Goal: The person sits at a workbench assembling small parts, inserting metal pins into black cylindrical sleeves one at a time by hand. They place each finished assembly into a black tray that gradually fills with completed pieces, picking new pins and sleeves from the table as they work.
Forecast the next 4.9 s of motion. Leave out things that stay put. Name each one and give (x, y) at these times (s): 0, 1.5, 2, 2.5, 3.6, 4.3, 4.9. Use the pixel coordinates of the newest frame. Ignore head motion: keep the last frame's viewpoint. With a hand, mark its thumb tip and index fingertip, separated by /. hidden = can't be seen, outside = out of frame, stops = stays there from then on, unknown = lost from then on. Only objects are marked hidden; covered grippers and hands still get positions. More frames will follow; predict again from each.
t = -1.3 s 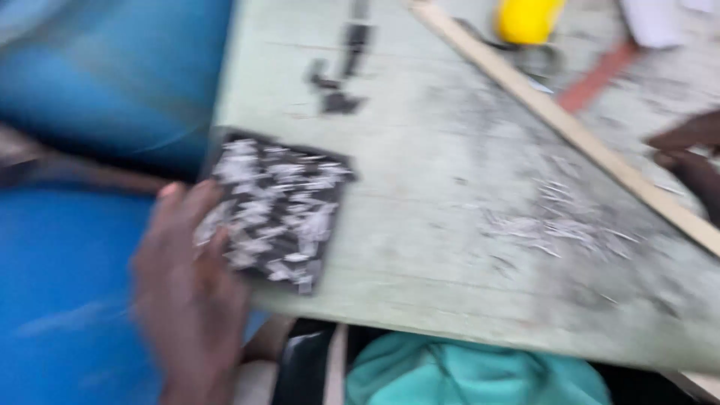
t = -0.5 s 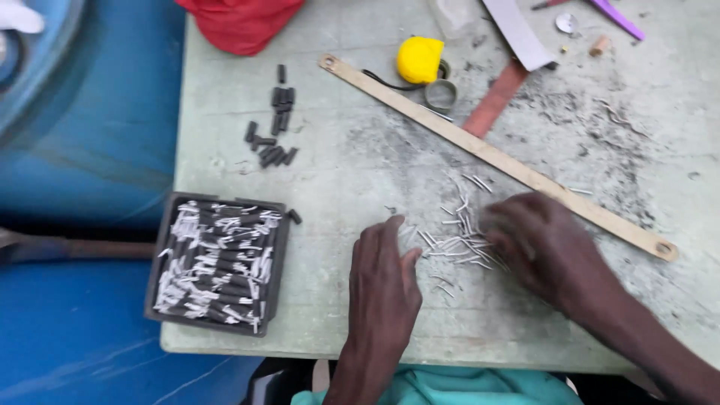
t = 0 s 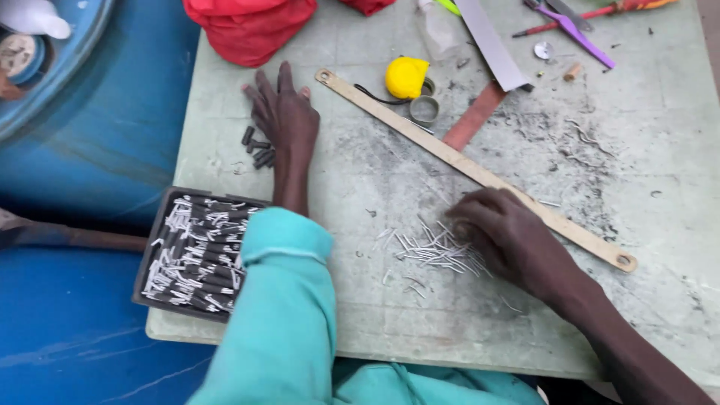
black cylindrical sleeve: hidden hidden (398, 247) (402, 250) (416, 269) (418, 276) (402, 259)
thin metal pin: hidden (485, 246) (458, 250) (448, 272) (433, 270) (430, 279) (387, 253)
left hand: (301, 98)/(284, 71) (393, 236)/(397, 222) (399, 248)/(394, 240) (401, 253)/(395, 244) (413, 273)/(402, 267) (417, 280)/(403, 275) (403, 262)/(390, 250)
right hand: (463, 226)/(449, 212) (492, 253)/(489, 245) (461, 256)/(464, 253) (448, 275)/(445, 271) (439, 279)/(443, 270) (428, 288)/(437, 281) (474, 255)/(473, 244)

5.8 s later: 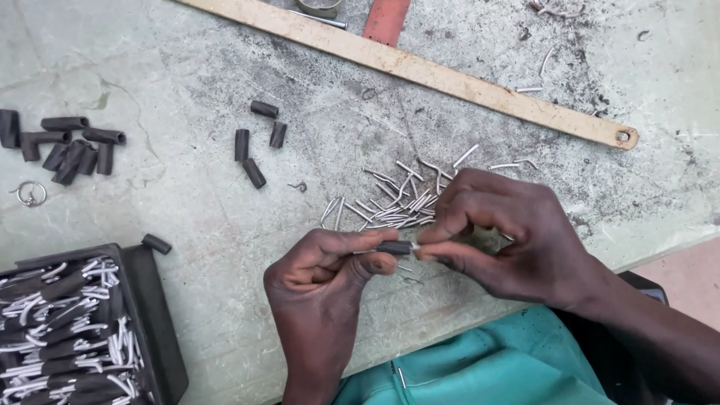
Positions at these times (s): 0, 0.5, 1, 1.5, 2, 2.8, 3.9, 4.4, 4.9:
black cylindrical sleeve: (393, 247) (404, 257) (368, 236) (364, 237) (370, 236) (373, 235) (391, 249) (391, 243) (397, 246)
thin metal pin: hidden hidden hidden (436, 195) (404, 233) (389, 235) (403, 246) stops
left hand: (391, 254)/(378, 243) (401, 256)/(388, 245) (371, 243)/(345, 237) (362, 243)/(340, 240) (365, 246)/(341, 244) (365, 244)/(345, 247) (380, 247)/(382, 240) (375, 247)/(370, 250) (383, 251)/(383, 251)
right hand: (419, 259)/(424, 244) (425, 255)/(417, 245) (405, 186)/(402, 160) (442, 206)/(433, 179) (420, 242)/(434, 231) (406, 244)/(418, 243) (408, 261)/(419, 248) (412, 254)/(418, 247) (412, 257)/(416, 248)

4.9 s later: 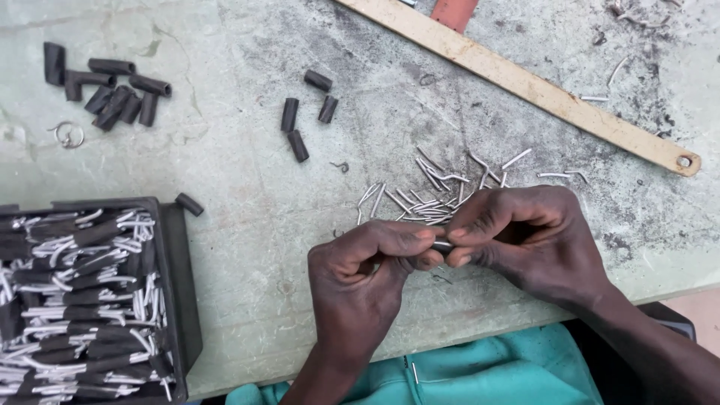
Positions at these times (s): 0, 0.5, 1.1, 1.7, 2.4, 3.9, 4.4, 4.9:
black cylindrical sleeve: (441, 244) (430, 237) (92, 364) hidden hidden hidden hidden hidden
black cylindrical sleeve: hidden hidden hidden (150, 85) (313, 202) (399, 221) (408, 224) (411, 228)
left hand: (426, 247)/(428, 247) (415, 245)/(408, 256) (360, 252)/(353, 218) (315, 213)/(311, 208) (295, 193)/(308, 168) (403, 228)/(383, 214) (408, 229)/(397, 227) (401, 228)/(399, 234)
right hand: (454, 257)/(460, 249) (465, 244)/(456, 239) (134, 362)/(134, 364) (180, 83)/(174, 83) (443, 235)/(423, 204) (434, 235)/(431, 229) (436, 221)/(435, 217) (426, 232)/(446, 220)

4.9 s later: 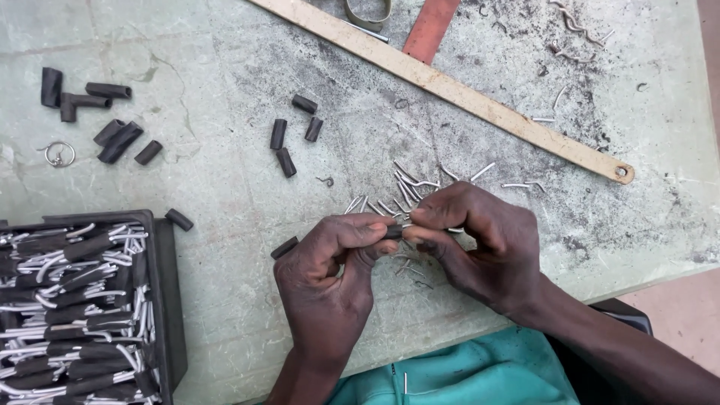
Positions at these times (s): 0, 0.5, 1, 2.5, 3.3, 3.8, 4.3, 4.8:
black cylindrical sleeve: (393, 232) (405, 236) (407, 239) (380, 226) (395, 237) (400, 244) (411, 248) (386, 229)
small bunch of metal pins: (407, 227) (417, 236) (419, 238) (392, 226) hidden hidden hidden hidden
thin metal pin: hidden hidden hidden (415, 229) (412, 247) (413, 241) hidden hidden
left hand: (383, 232)/(383, 238) (394, 235)/(396, 236) (403, 245)/(400, 234) (373, 235)/(371, 218) (378, 235)/(387, 229) (391, 240)/(393, 234) (406, 247)/(406, 245) (380, 233)/(368, 225)
right hand: (406, 237)/(424, 224) (435, 244)/(421, 229) (418, 259)/(433, 242) (431, 227)/(430, 223) (420, 245)/(438, 244) (420, 250)/(428, 249) (414, 260)/(429, 256) (499, 175)/(487, 160)

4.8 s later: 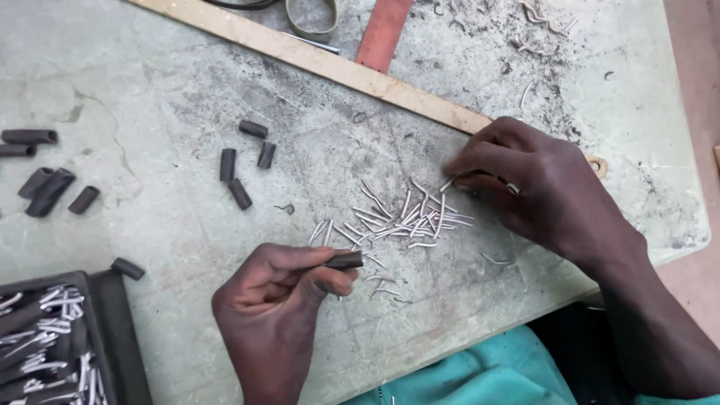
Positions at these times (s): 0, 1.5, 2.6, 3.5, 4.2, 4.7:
black cylindrical sleeve: (344, 261) (367, 282) (365, 286) (353, 267) (374, 269) (373, 273)
thin metal pin: (448, 183) (379, 279) (367, 280) (349, 268) (374, 272) hidden
left hand: (337, 267)/(326, 258) (339, 279)/(352, 287) (344, 285)/(345, 293) (357, 275)/(353, 258) (355, 277)/(360, 278) (356, 276)/(358, 275)
right hand: (461, 187)/(447, 172) (380, 295)/(405, 295) (384, 299)/(387, 292) (385, 276)/(384, 264) (394, 267)/(374, 251) (391, 267)/(373, 255)

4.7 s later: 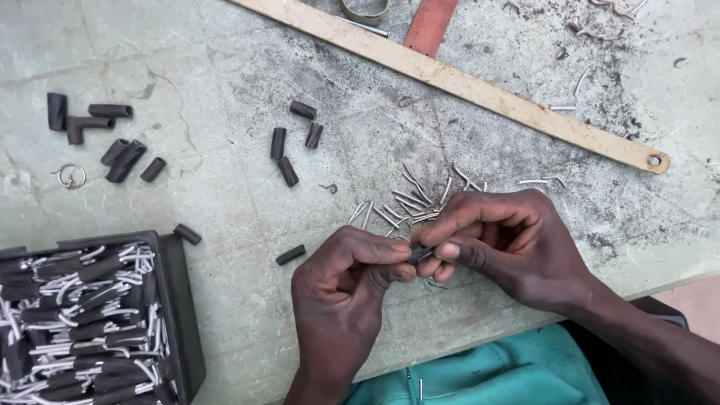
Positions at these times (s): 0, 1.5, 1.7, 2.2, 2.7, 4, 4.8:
black cylindrical sleeve: (419, 254) (431, 236) (441, 237) (450, 238) (447, 243) (424, 264) (185, 349)
thin metal pin: hidden (408, 250) (412, 253) (426, 260) (423, 271) hidden hidden
left hand: (403, 255)/(404, 254) (403, 254)/(400, 242) (394, 255)/(394, 254) (405, 274)/(416, 258) (415, 281)/(419, 268) (424, 274)/(421, 259) (366, 304)/(358, 278)
right hand: (436, 250)/(419, 237) (446, 239)/(431, 217) (451, 237)/(432, 224) (459, 236)/(435, 230) (457, 246)/(439, 233) (443, 271)/(435, 250) (449, 250)/(445, 244)

